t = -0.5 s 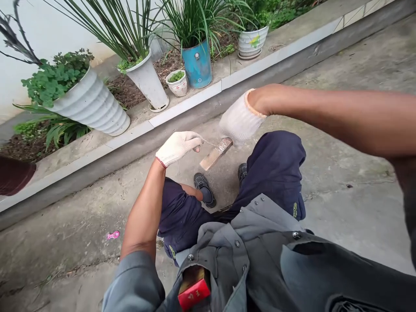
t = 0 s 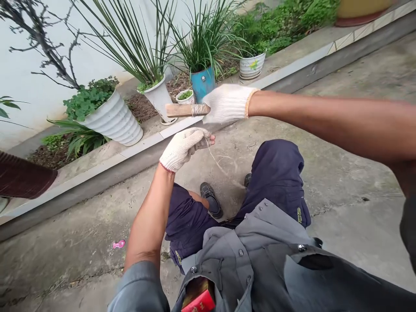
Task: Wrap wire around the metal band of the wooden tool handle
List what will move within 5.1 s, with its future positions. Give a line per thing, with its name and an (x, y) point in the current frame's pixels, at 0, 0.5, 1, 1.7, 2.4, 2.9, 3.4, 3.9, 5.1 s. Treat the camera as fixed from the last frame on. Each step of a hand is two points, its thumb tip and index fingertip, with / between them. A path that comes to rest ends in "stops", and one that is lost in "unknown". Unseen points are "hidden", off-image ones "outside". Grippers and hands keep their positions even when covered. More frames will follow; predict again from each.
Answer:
flat wooden tool handle: (207, 109) (208, 119) (208, 114) (210, 127) (226, 127) (231, 140) (228, 149) (229, 149) (237, 146)
thin pale wire: (216, 156) (219, 164) (208, 152) (212, 160) (212, 164) (205, 160) (202, 163) (211, 181) (216, 185)
left hand: (205, 134)/(208, 137) (207, 138)/(209, 142) (185, 148)/(181, 139) (219, 180)/(221, 173) (221, 202)/(219, 205) (197, 185)/(171, 174) unknown
right hand: (206, 122)/(214, 116) (197, 129)/(210, 126) (192, 125)/(201, 126) (194, 128)/(199, 137) (212, 128)/(213, 135) (218, 133)/(219, 140) (217, 139)/(218, 144) (217, 144)/(218, 148) (224, 145)/(222, 148)

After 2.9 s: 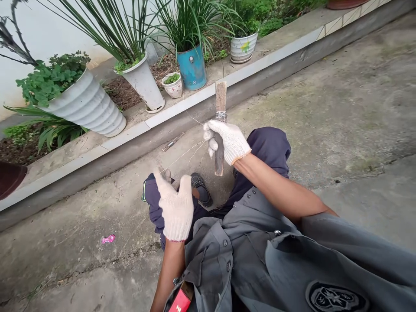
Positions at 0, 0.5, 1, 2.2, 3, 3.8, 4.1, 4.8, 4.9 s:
flat wooden tool handle: (220, 128) (216, 139) (218, 139) (226, 134) (224, 147) (231, 135) (229, 142) stops
thin pale wire: (192, 151) (190, 155) (200, 173) (204, 177) (170, 165) (192, 180) (197, 188) (160, 175) (162, 176)
right hand: (206, 121)/(207, 128) (205, 128)/(206, 134) (205, 133)/(206, 138) (212, 134)/(211, 137) (212, 140)/(211, 143) (218, 132)/(218, 134) (220, 132)/(219, 135) (221, 143)/(219, 144) (221, 144)/(220, 146)

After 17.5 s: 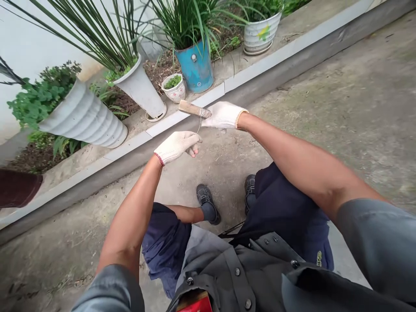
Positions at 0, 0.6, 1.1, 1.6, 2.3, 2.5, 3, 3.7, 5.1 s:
flat wooden tool handle: (209, 114) (235, 135) (210, 127) (204, 128) (208, 134) (207, 137) (206, 144) (202, 148) (198, 154)
thin pale wire: (200, 126) (200, 161) (194, 168) (190, 175) (210, 162) (199, 175) (199, 171) (202, 187) (163, 189)
left hand: (200, 139)/(202, 144) (205, 154)/(202, 159) (205, 139)/(206, 145) (209, 148)/(205, 147) (209, 195)/(206, 182) (220, 204)/(217, 187) (214, 207)/(201, 192) (190, 240)/(191, 232) (89, 252)/(84, 228)
right hand: (202, 126)/(211, 126) (219, 148)/(218, 145) (203, 139)/(211, 138) (195, 135)/(207, 137) (188, 134)/(197, 140) (185, 131)/(195, 141) (183, 136)/(190, 148) (181, 140)/(188, 154) (179, 150)/(187, 158)

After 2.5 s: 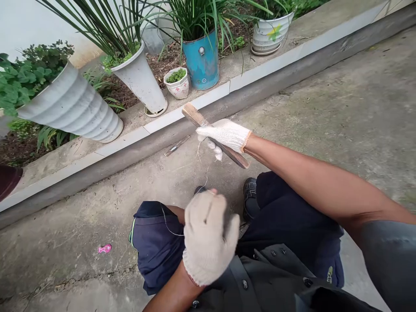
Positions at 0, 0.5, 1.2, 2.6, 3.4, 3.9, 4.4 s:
flat wooden tool handle: (215, 136) (214, 144) (210, 148) (204, 155) (202, 152) (208, 152) (207, 164)
thin pale wire: (205, 178) (205, 173) (208, 192) (164, 193) (163, 206) (154, 221) (130, 222)
left hand: (228, 212)/(227, 193) (219, 214)/(206, 196) (195, 255)/(194, 243) (70, 275)/(65, 240) (127, 256)/(130, 261) unknown
right hand: (192, 128)/(200, 140) (189, 133)/(195, 147) (187, 138)/(193, 153) (183, 149)/(191, 158) (184, 148)/(188, 155) (189, 140)/(193, 153) (187, 151)/(189, 165)

